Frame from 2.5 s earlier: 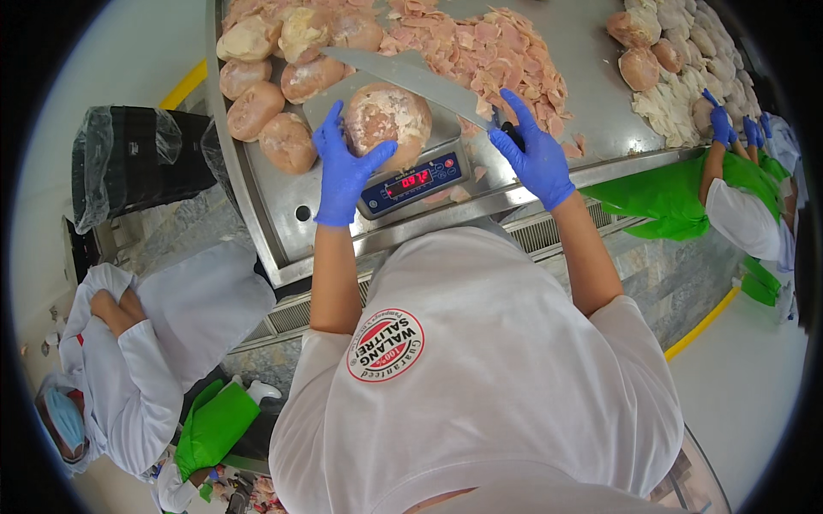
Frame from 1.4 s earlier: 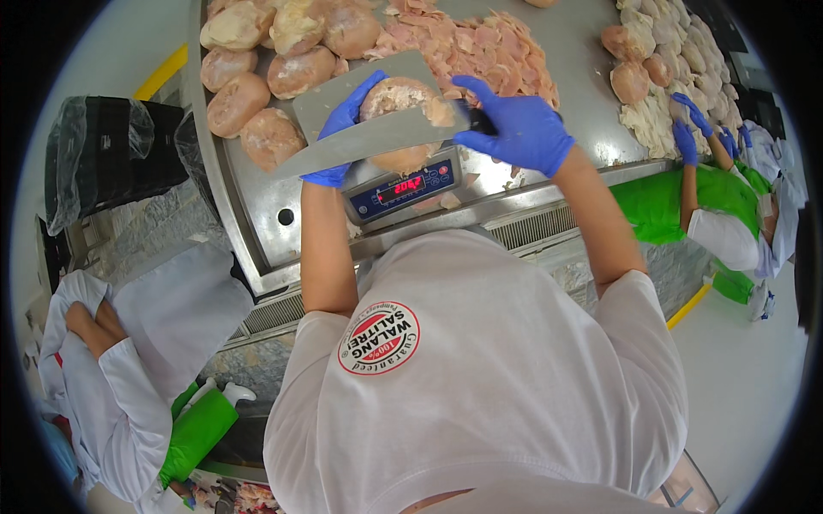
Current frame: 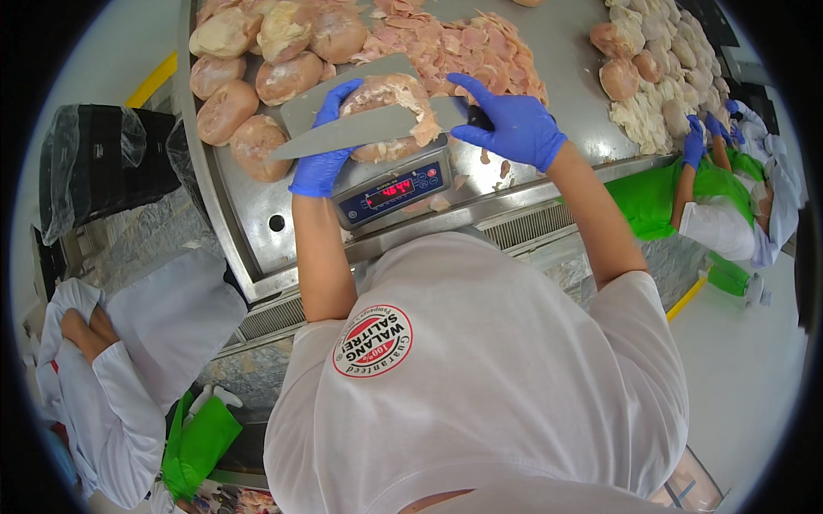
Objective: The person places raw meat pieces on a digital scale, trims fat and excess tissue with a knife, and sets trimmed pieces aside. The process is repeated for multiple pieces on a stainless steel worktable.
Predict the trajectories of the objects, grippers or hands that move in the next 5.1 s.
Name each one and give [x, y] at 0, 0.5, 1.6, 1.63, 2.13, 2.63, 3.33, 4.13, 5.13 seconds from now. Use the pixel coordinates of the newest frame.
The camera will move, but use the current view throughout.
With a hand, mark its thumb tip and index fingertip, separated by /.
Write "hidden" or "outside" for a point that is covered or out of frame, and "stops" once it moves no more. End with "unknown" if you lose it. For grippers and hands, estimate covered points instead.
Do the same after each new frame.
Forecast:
large knife with black handle: [379, 125] [397, 133] [354, 113] [353, 109] [390, 118] [387, 96] [465, 56] [506, 93] [486, 54]
round pink meat piece with white fat: [386, 118] [394, 126] [387, 119] [386, 117] [385, 111] [373, 107] [395, 113] [398, 104] [498, 108]
left hand: [378, 119]/[361, 82] [379, 119]/[376, 86] [373, 97]/[373, 74] [371, 96]/[372, 73] [391, 117]/[363, 70] [370, 103]/[346, 69] [392, 111]/[370, 73] [375, 98]/[339, 62] [501, 138]/[474, 82]
right hand: [448, 135]/[446, 78] [470, 140]/[460, 88] [418, 135]/[417, 84] [414, 132]/[414, 82] [452, 152]/[459, 103] [445, 129]/[444, 82] [474, 93]/[484, 67] [532, 148]/[528, 123] [490, 85]/[495, 68]

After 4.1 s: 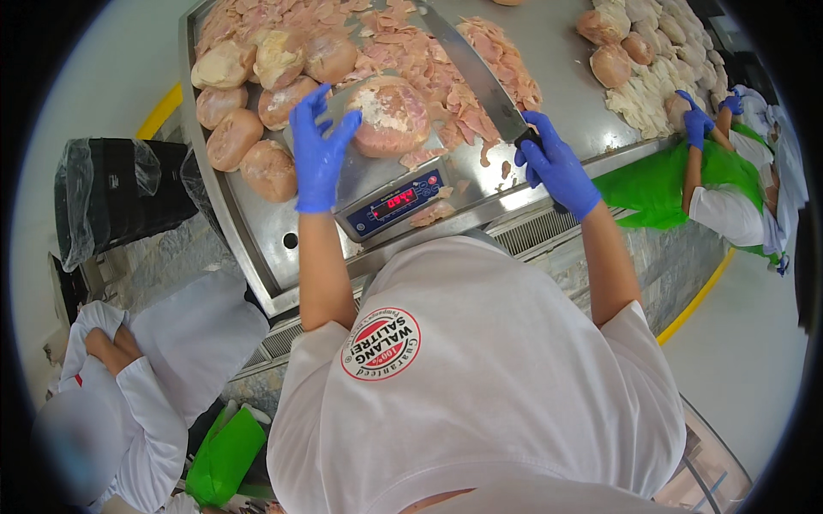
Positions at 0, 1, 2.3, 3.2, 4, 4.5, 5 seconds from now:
large knife with black handle: [490, 93] [472, 57] [568, 145] [562, 145] [551, 149] [557, 143] [549, 127]
round pink meat piece with white fat: [387, 117] [487, 109] [483, 108] [478, 108] [469, 108] stops
left hand: [364, 114]/[328, 84] [496, 138]/[461, 87] [486, 137]/[458, 84] [480, 138]/[453, 85] [460, 139]/[448, 83] [452, 141]/[443, 83] [459, 142]/[445, 80]
right hand: [522, 143]/[516, 118] [480, 88]/[483, 70] [603, 172]/[588, 145] [593, 172]/[580, 142] [586, 177]/[572, 147] [585, 168]/[573, 139] [578, 153]/[566, 126]

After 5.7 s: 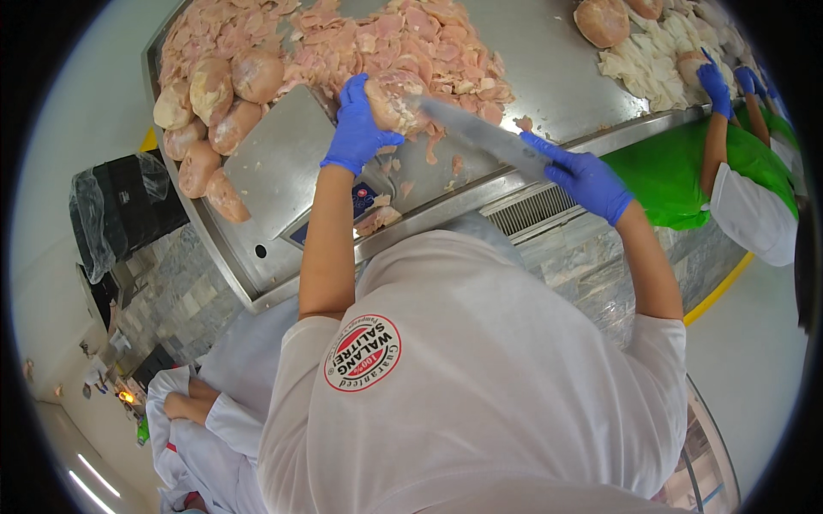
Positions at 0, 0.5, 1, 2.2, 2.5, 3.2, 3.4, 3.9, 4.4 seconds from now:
large knife with black handle: [502, 144] [492, 147] [512, 136] [519, 128] [506, 132] [482, 120] stops
round pink meat piece with white fat: [395, 103] [395, 103] [402, 104] [399, 101] [401, 94] [388, 79] [385, 78] [391, 76] [390, 74]
left hand: [402, 139]/[365, 75] [403, 140]/[366, 76] [403, 137]/[369, 72] [388, 136]/[372, 69] [408, 123]/[358, 67] [382, 62]/[361, 43] [380, 57]/[363, 44] [367, 43]/[365, 42] [353, 43]/[366, 42]
right hand: [551, 173]/[532, 138] [550, 179]/[531, 140] [556, 170]/[537, 134] [556, 152]/[539, 120] [545, 164]/[529, 129] [525, 162]/[513, 128] [523, 153]/[510, 120] stops

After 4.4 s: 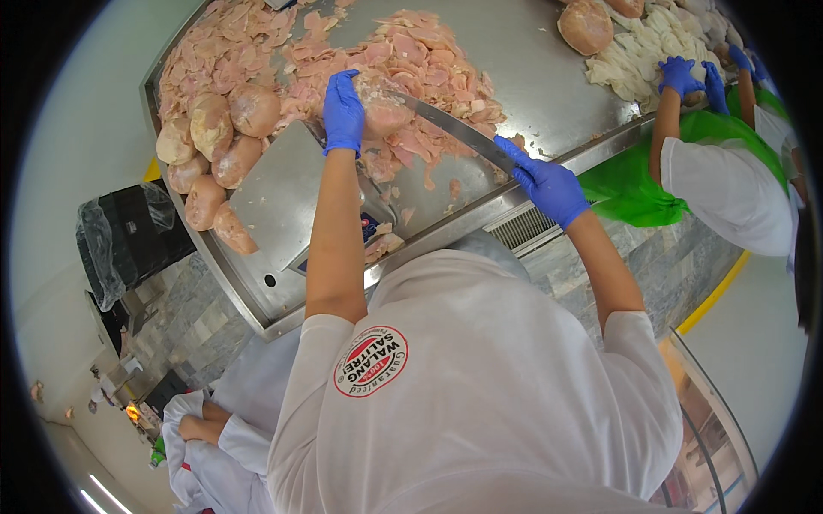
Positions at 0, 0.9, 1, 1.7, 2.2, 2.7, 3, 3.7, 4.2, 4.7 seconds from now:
large knife with black handle: [476, 140] [474, 143] [474, 144] [465, 156] [489, 100] [528, 150] [495, 136] [323, 158] [400, 84] [410, 97]
round pink meat piece with white fat: [382, 104] [382, 104] [382, 104] [376, 107] [383, 107] [390, 104] [383, 101] [264, 195] [270, 219] [273, 219]
left hand: [343, 76]/[356, 73] [346, 74]/[356, 73] [346, 73]/[356, 73] [345, 76]/[356, 75] [363, 80]/[343, 80] [365, 101]/[354, 92] [349, 105]/[360, 92] [230, 205]/[247, 178] [244, 205]/[248, 184] [203, 242]/[192, 219]
right hand: [517, 173]/[501, 138] [512, 176]/[500, 143] [510, 174]/[499, 141] [503, 178]/[484, 154] [523, 159]/[499, 119] [542, 188]/[544, 149] [520, 164]/[513, 138] [333, 213]/[331, 183] [403, 134]/[409, 108] [409, 139]/[434, 93]

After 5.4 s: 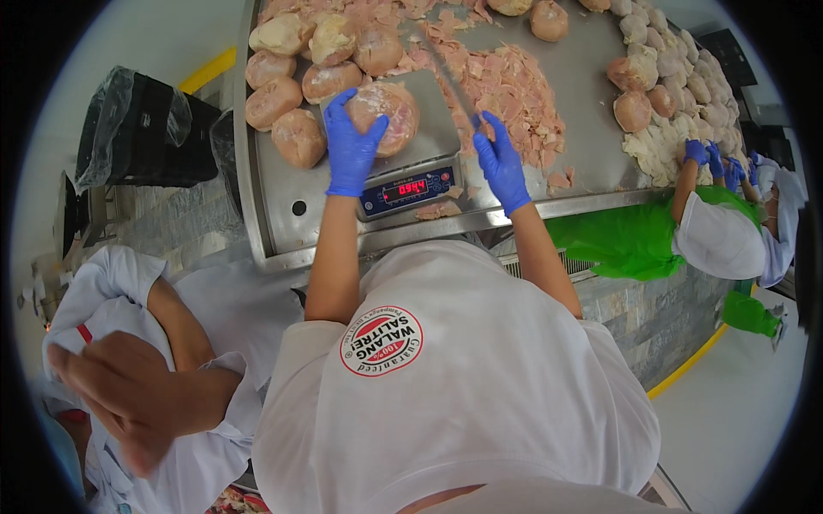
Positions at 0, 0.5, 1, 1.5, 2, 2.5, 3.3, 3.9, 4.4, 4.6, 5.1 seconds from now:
large knife with black handle: [460, 96] [391, 126] [369, 120] [401, 123] [387, 113] [391, 109] [387, 62] [388, 88] [455, 94] [509, 93] [453, 60]
round pink meat piece with white fat: [383, 118] [383, 110] [388, 108] [409, 118] [400, 119] [399, 122] [398, 118] [403, 120] [411, 123] [409, 116] [401, 121]
left hand: [386, 120]/[342, 94] [381, 113]/[354, 81] [381, 107]/[369, 74] [407, 115]/[405, 84] [397, 108]/[382, 82] [394, 121]/[391, 83] [389, 108]/[376, 80] [409, 121]/[393, 87] [409, 124]/[395, 88] [395, 121]/[370, 99] [383, 113]/[349, 95]
right hand: [476, 137]/[486, 117] [434, 161]/[452, 119] [423, 141]/[436, 92] [458, 146]/[459, 102] [434, 140]/[439, 97] [440, 133]/[443, 88] [433, 110]/[429, 84] [437, 129]/[437, 91] [462, 108]/[463, 93] [495, 125]/[519, 115] [451, 114]/[468, 71]

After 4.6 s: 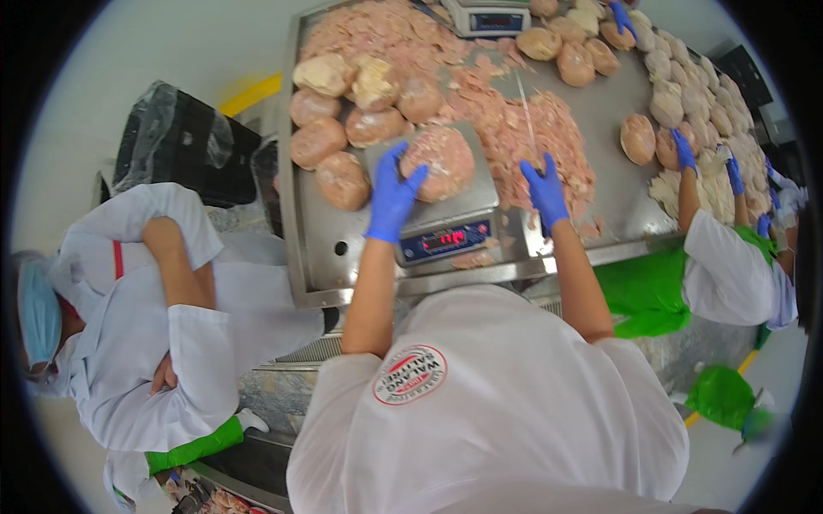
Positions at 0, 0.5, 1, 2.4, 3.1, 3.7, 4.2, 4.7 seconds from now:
large knife with black handle: [531, 135] [476, 106] [448, 183] [447, 163] [425, 176] [388, 149] [494, 122] [470, 103]
left hand: [424, 168]/[400, 146] [412, 160]/[380, 141] [436, 176]/[395, 139] [430, 168]/[411, 134] [425, 170]/[415, 142] [432, 175]/[428, 144] [431, 167]/[404, 136] [414, 172]/[383, 153]
right hand: [519, 167]/[541, 155] [476, 161]/[491, 116] [499, 212]/[507, 169] [490, 193]/[493, 157] [478, 193]/[472, 150] [453, 170]/[441, 139] [528, 157]/[539, 133] [492, 132]/[478, 111]

